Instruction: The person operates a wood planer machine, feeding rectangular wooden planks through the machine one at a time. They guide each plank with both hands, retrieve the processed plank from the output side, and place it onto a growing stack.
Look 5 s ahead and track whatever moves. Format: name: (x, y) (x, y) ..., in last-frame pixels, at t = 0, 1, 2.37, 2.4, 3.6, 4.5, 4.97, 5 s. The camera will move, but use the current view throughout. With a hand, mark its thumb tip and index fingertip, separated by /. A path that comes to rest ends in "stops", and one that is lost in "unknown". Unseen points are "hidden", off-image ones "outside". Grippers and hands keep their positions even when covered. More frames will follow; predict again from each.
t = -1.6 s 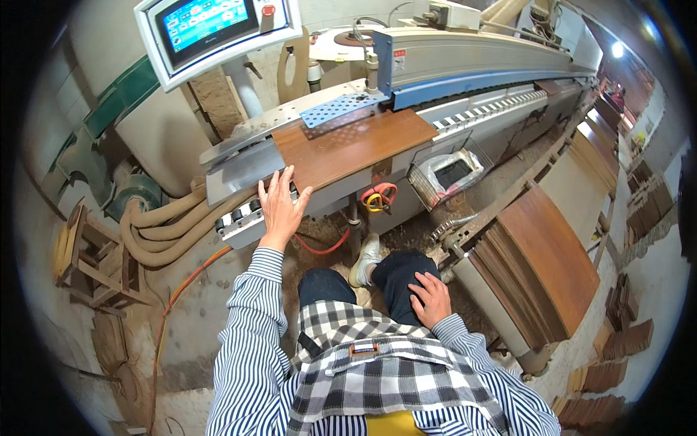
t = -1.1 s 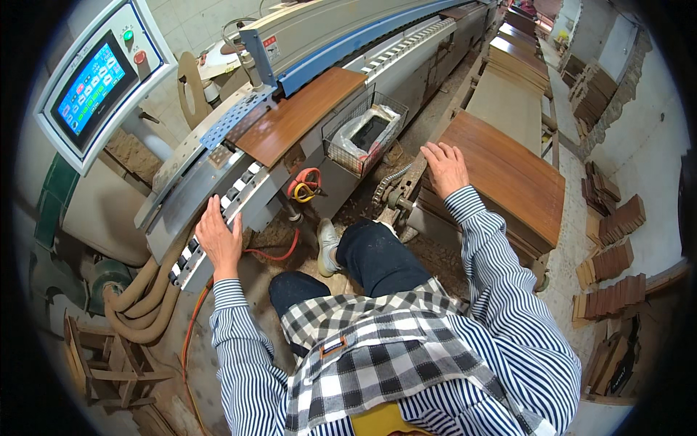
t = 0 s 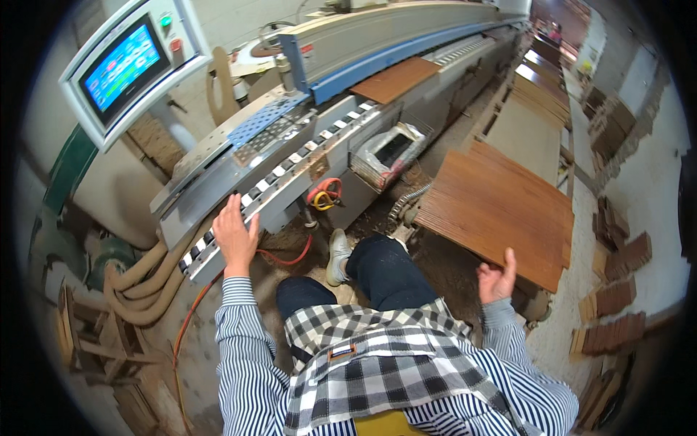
brown wooden plank: (495, 218) (239, 218) (200, 201) (200, 201) (321, 99) stops
brown wooden plank: hidden (516, 200) (516, 200) (516, 200) (514, 198) (477, 206) (314, 199) (304, 202)
left hand: (255, 215)/(237, 194) (246, 286)/(215, 267) (206, 261)/(189, 247) (206, 261)/(189, 248) (258, 218)/(239, 201) (261, 229)/(241, 208) (290, 287)/(258, 255) (284, 287)/(252, 258)
right hand: (511, 250)/(499, 248) (313, 204)/(310, 207) (388, 286)/(384, 275) (388, 285)/(384, 275) (499, 211)/(483, 216) (508, 245)/(505, 244) (376, 215)/(372, 215) (364, 213)/(360, 213)

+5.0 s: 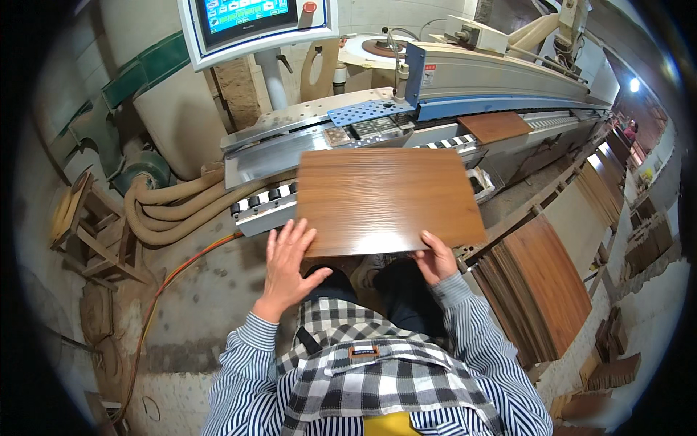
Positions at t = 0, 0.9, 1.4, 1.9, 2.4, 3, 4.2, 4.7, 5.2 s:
brown wooden plank: (387, 202) (325, 159) (334, 158) (338, 157) (362, 153) (566, 118) stops
brown wooden plank: (551, 278) (551, 278) (551, 278) (551, 278) (551, 278) (554, 283) (528, 281) (493, 253) (351, 192)
left hand: (329, 270)/(313, 230) (277, 205)/(255, 183) (272, 207)/(251, 183) (262, 210)/(250, 190) (296, 198)/(281, 176) (335, 193)/(326, 169) unknown
right hand: (426, 235)/(422, 233) (413, 309)/(414, 296) (414, 308)/(413, 296) (414, 307)/(413, 295) (413, 307)/(413, 295) (500, 254)/(503, 235) (532, 315)/(521, 311) (509, 300)/(507, 297) (389, 214)/(384, 216)

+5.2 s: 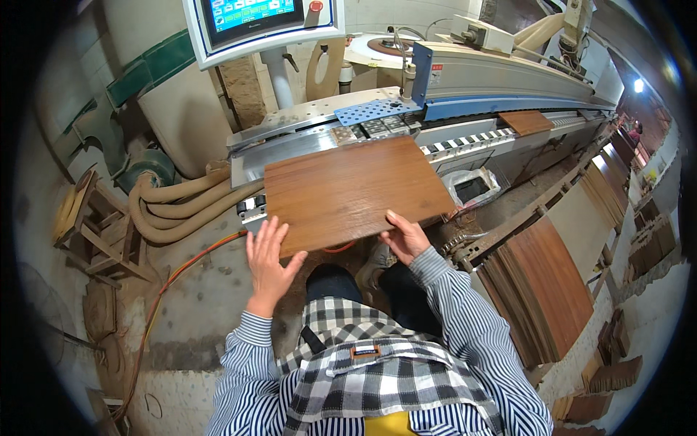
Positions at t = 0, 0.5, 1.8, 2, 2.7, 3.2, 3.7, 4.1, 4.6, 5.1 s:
brown wooden plank: (354, 193) (329, 159) (357, 157) (372, 153) (565, 115) stops
brown wooden plank: (554, 280) (554, 280) (554, 280) (554, 280) (557, 280) (549, 289) (530, 290) (515, 274) (385, 200) (329, 159)
left hand: (303, 253)/(285, 225) (278, 208)/(259, 188) (276, 207)/(262, 185) (300, 199)/(287, 178) (329, 194)/(322, 173) unknown
right hand: (392, 214)/(387, 216) (411, 274)/(409, 261) (417, 308)/(416, 298) (417, 308)/(416, 298) (504, 253)/(506, 236) (516, 294)/(509, 292) (527, 313)/(519, 310) (522, 317)/(520, 312) (414, 231)/(408, 229) (402, 235)/(393, 224)

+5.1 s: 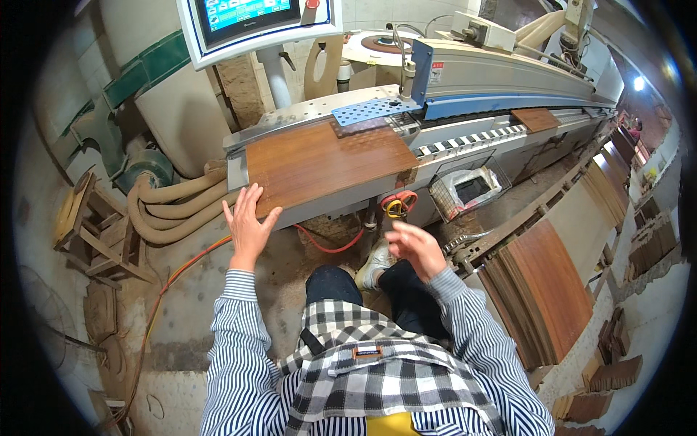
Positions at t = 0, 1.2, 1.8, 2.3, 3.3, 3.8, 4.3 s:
brown wooden plank: (329, 163) (342, 163) (386, 155) (507, 132) stops
brown wooden plank: (554, 283) (554, 283) (554, 283) (558, 286) (540, 282) (525, 282) (408, 214)
left hand: (279, 212)/(260, 191) (264, 214)/(253, 193) (314, 195)/(304, 174) (328, 195)/(321, 171) unknown
right hand: (403, 236)/(394, 225) (418, 307)/(417, 299) (418, 309)/(417, 299) (504, 257)/(510, 237) (514, 289)/(503, 295) (536, 317)/(533, 315) (442, 245)/(439, 240)

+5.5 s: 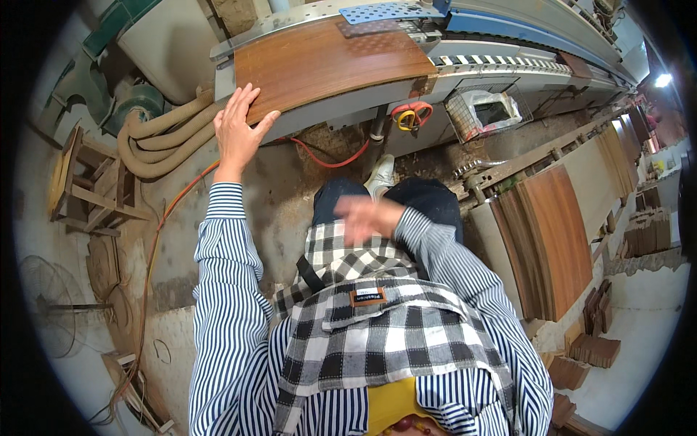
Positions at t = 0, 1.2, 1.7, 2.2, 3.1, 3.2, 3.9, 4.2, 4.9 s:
brown wooden plank: (330, 63) (348, 56) (378, 52) (623, 74) stops
brown wooden plank: (558, 237) (558, 237) (558, 237) (567, 239) (541, 243) (537, 240) (468, 142) (385, 86) (344, 42)
left hand: (276, 114)/(257, 91) (255, 116)/(242, 97) (291, 108)/(276, 82) (344, 98)/(333, 67) (338, 99)/(331, 73) (337, 99)/(330, 73) (363, 184)/(352, 130) (297, 171)/(275, 138) (267, 122)/(247, 98)
right hand: (352, 209)/(339, 214) (466, 231)/(463, 224) (472, 230)/(471, 223) (516, 194)/(522, 178) (531, 265)/(521, 261) (533, 271)/(524, 266) (491, 201)/(487, 193) (406, 125)/(397, 125) (424, 239)/(426, 227)

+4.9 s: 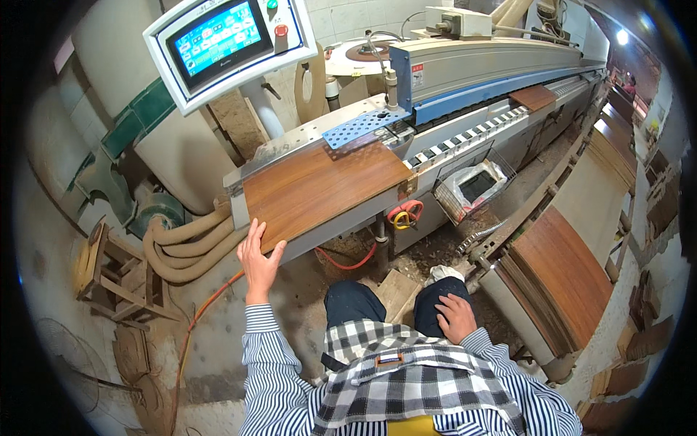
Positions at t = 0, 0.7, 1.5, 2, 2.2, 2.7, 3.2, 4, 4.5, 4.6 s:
brown wooden plank: (323, 190) (346, 180) (401, 161) (526, 105) stops
brown wooden plank: (564, 270) (564, 270) (564, 270) (572, 272) (571, 273) (564, 269) (543, 277) (407, 222) (318, 197) (320, 194)
left hand: (283, 243)/(263, 224) (275, 248)/(256, 229) (324, 221)/(302, 199) (338, 214)/(324, 192) (340, 213)/(326, 193) (339, 214)/(326, 194) (339, 214)/(326, 194) (358, 295)/(338, 258) (293, 246)/(272, 228) (293, 239)/(270, 221)
right hand: (440, 317)/(439, 306) (437, 312)/(435, 305) (437, 312)/(436, 306) (507, 244)/(512, 230) (509, 251)/(515, 239) (540, 287)/(529, 292) (541, 304)/(532, 303) (455, 247)/(450, 244) (419, 238)/(404, 229) (430, 261)/(420, 254)

